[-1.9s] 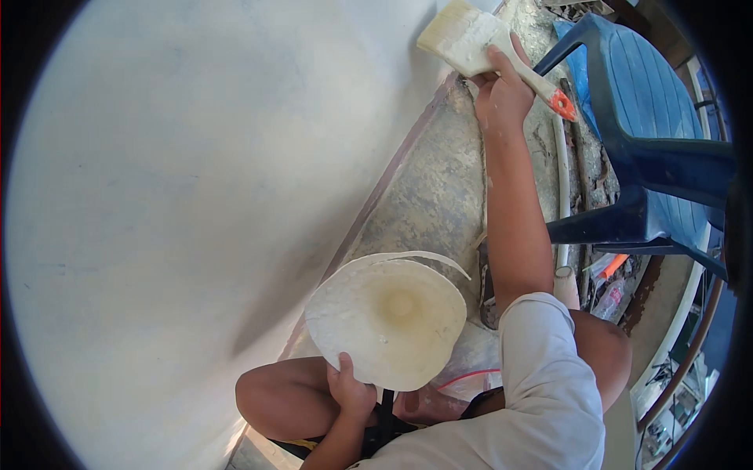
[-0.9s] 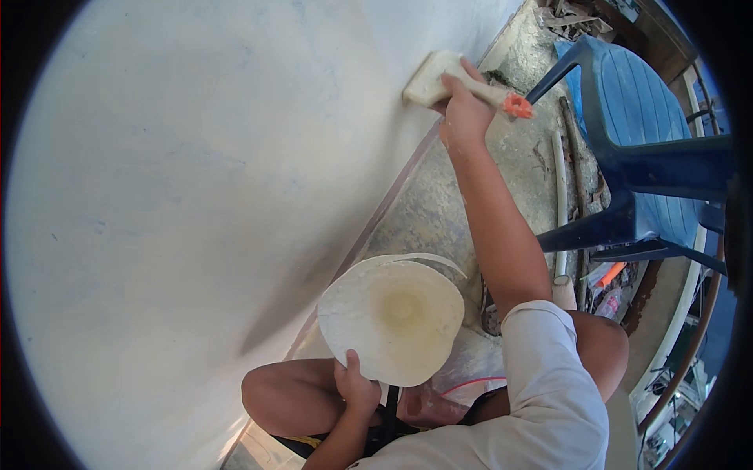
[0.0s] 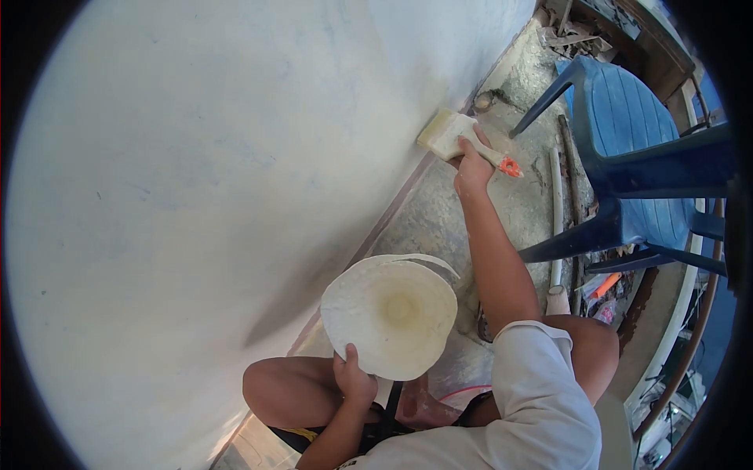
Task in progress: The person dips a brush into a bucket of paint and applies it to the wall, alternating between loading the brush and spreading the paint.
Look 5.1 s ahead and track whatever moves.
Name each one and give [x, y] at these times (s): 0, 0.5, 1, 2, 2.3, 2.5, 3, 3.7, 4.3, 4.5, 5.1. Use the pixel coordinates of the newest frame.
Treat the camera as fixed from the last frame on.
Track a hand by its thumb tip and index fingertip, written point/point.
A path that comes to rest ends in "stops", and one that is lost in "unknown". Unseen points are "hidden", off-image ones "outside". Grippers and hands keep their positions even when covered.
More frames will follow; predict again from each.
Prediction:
wide paintbrush with orange-tipped handle: [462, 139] [450, 106] [581, 233] outside [358, 465] [366, 447] [370, 450] [465, 357] [472, 359] [462, 333] [484, 323]
small white paint bucket: [389, 316] [392, 317] [406, 335] outside outside outside [359, 448] [388, 326] [403, 306] [408, 298] [410, 285]
left hand: [350, 343]/[347, 330] [350, 345]/[348, 332] [348, 358]/[345, 334] outside outside/[276, 467] outside/[279, 461] [311, 444]/[294, 419] [333, 347]/[334, 326] [349, 328]/[350, 309] [353, 324]/[354, 304] [354, 310]/[356, 290]
right hand: [456, 129]/[467, 115] [446, 103]/[460, 87] [600, 258]/[612, 157] outside outside/[351, 452] [355, 455]/[357, 431] [359, 458]/[361, 432] [467, 365]/[471, 331] [448, 374]/[464, 338] [443, 349]/[458, 319] [470, 328]/[482, 308]

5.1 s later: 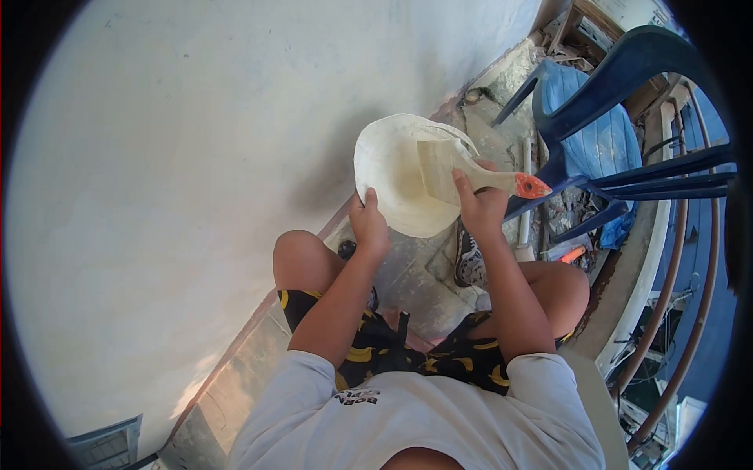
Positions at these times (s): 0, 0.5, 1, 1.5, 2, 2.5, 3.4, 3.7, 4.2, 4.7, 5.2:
wide paintbrush with orange-tipped handle: [466, 174] [486, 119] [471, 17] [479, 11] [483, 6] [481, 15] outside [460, 4] [447, 8] outside hidden
small white paint bucket: [412, 175] [410, 184] [411, 191] [413, 194] [408, 195] [405, 194] [406, 197] [409, 195] [407, 199] [413, 199] [414, 206]
left hand: [369, 189]/[371, 180] [368, 197]/[369, 189] [368, 204]/[371, 199] [368, 207]/[371, 203] [364, 208]/[369, 204] [362, 206]/[368, 203] [364, 210]/[367, 204] [366, 210]/[369, 204] [365, 213]/[368, 205] [370, 213]/[373, 206] [371, 219]/[375, 212]
right hand: [457, 172]/[464, 167] [489, 117]/[490, 110] [469, 16]/[481, 12] [477, 8]/[489, 4] [480, 2]/outside [476, 14]/[489, 10] outside outside outside outside unknown

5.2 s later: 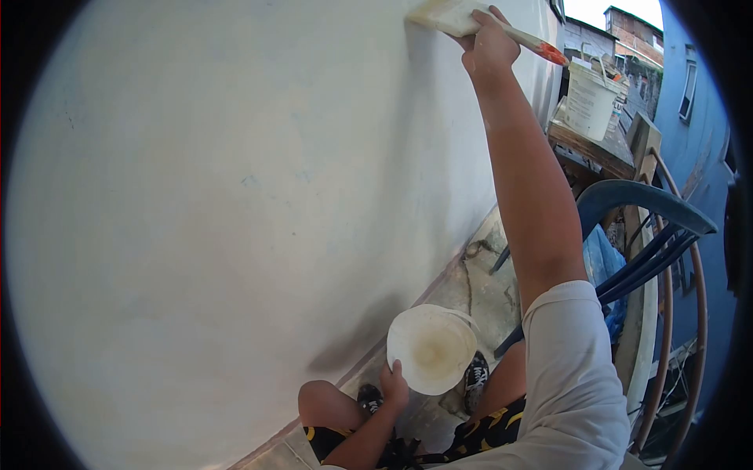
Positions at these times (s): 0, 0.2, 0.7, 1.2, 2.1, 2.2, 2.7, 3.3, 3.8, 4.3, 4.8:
wide paintbrush with orange-tipped handle: [471, 19] [457, 97] [469, 10] [466, 60] [498, 168] [515, 227] [522, 358] [497, 348] [466, 326] [444, 340] [436, 378]
small white paint bucket: [432, 349] [433, 349] [435, 352] [435, 349] [438, 351] [438, 354] [446, 369] [447, 363] [444, 362] [442, 364] [434, 387]
left hand: [396, 361]/[398, 356] [398, 361]/[399, 354] [399, 363]/[400, 357] [397, 362]/[399, 357] [400, 362]/[400, 353] [399, 365]/[399, 354] [404, 379]/[402, 361] [403, 375]/[396, 347] [400, 376]/[389, 346] [399, 379]/[391, 356] [396, 402]/[392, 386]
right hand: [471, 24]/[483, 17] [463, 89]/[475, 82] [472, 16]/[482, 10] [466, 56]/[475, 47] [502, 160]/[508, 135] [524, 217]/[526, 192] [522, 356]/[528, 332] [490, 349]/[494, 328] [455, 333]/[459, 309] [434, 345]/[437, 325] [435, 385]/[437, 371]

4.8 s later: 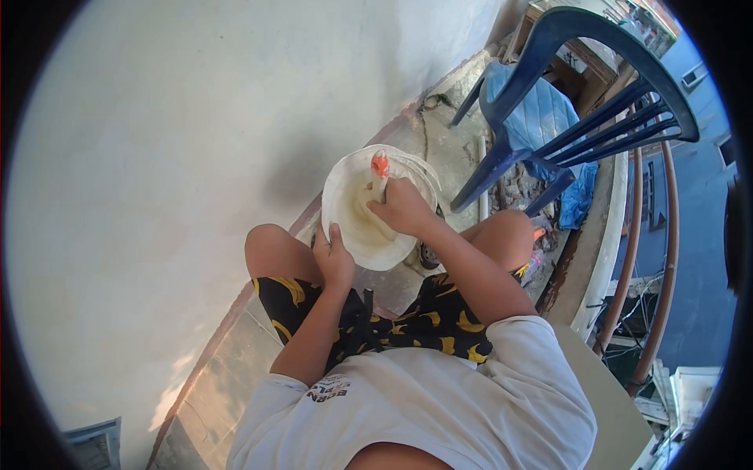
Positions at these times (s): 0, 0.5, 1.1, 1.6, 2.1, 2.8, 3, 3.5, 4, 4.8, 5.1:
wide paintbrush with orange-tipped handle: [376, 197] [380, 190] [403, 172] [389, 166] [427, 121] [419, 108] [422, 78] [420, 78] [427, 86] [429, 107] [436, 90]
small white paint bucket: [374, 208] [364, 206] [357, 182] [356, 185] [370, 193] [369, 207] [367, 207] [362, 208] stops
left hand: [334, 224]/[332, 208] [324, 221]/[323, 210] [316, 194]/[319, 185] [321, 196]/[321, 190] [332, 196]/[333, 195] [332, 205]/[334, 206] [330, 206]/[331, 208] stops
right hand: [375, 204]/[378, 192] [376, 200]/[376, 181] [396, 172]/[402, 156] [392, 160]/[397, 148] [432, 119]/[434, 115] [419, 101]/[425, 98] [420, 77]/[426, 75] [420, 77]/[427, 74] [428, 83]/[435, 81] [429, 102]/[436, 100] [433, 88]/[441, 86]

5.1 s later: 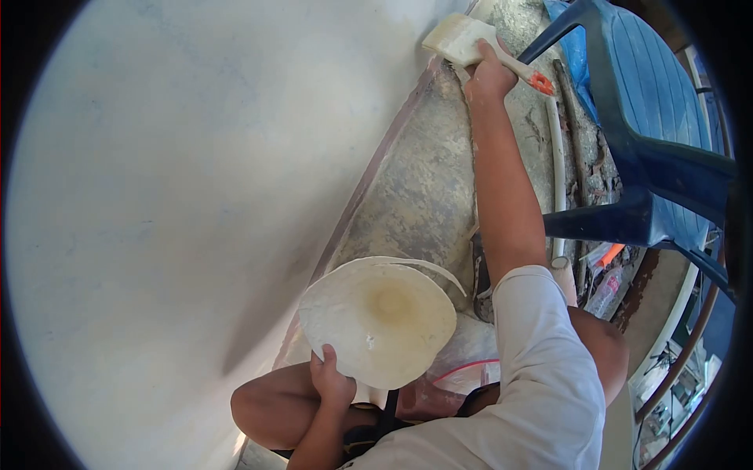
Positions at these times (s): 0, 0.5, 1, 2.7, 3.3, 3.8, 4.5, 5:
wide paintbrush with orange-tipped handle: [479, 46] [466, 47] [472, 52] [473, 61] [466, 53] [469, 25] [470, 57] [463, 48]
small white paint bucket: [378, 322] [377, 318] [375, 314] [369, 315] [365, 312] [363, 313] [361, 316] [358, 319]
left hand: [325, 344]/[330, 330] [324, 340]/[329, 328] [322, 339]/[326, 325] [318, 342]/[320, 327] [315, 339]/[315, 324] unknown
right hand: [473, 43]/[486, 35] [461, 42]/[472, 36] [468, 48]/[480, 42] [472, 55]/[485, 50] [461, 49]/[474, 43] [470, 24]/[483, 16] [466, 50]/[478, 42] [464, 41]/[479, 33]

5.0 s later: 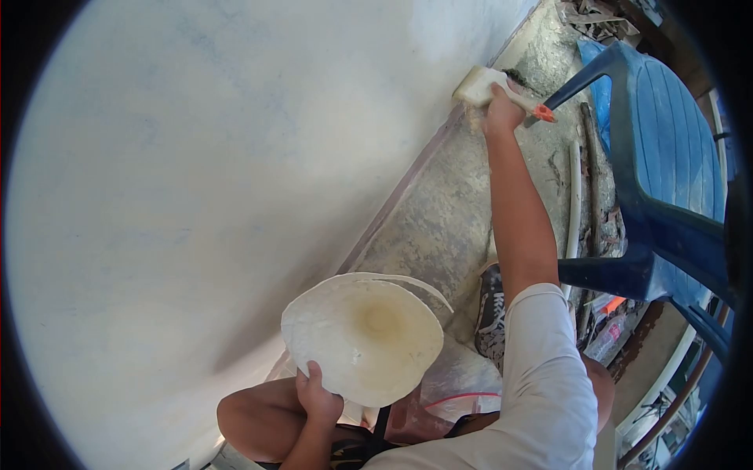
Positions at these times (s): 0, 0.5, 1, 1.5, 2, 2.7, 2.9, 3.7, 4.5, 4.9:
wide paintbrush with orange-tipped handle: [494, 88] [500, 64] [499, 83] outside outside outside outside outside outside outside
small white paint bucket: [362, 338] [368, 342] [359, 349] [338, 406] outside outside outside outside [378, 437] [375, 414]
left hand: [312, 361]/[314, 344] [315, 362]/[318, 346] [306, 372]/[311, 354] [284, 413]/[288, 387] outside/[251, 463] outside/[260, 468] outside/[263, 456] outside [324, 447]/[334, 420] [329, 432]/[346, 407]
right hand: [496, 82]/[511, 74] [494, 68]/[508, 56] [505, 79]/[517, 66] unknown

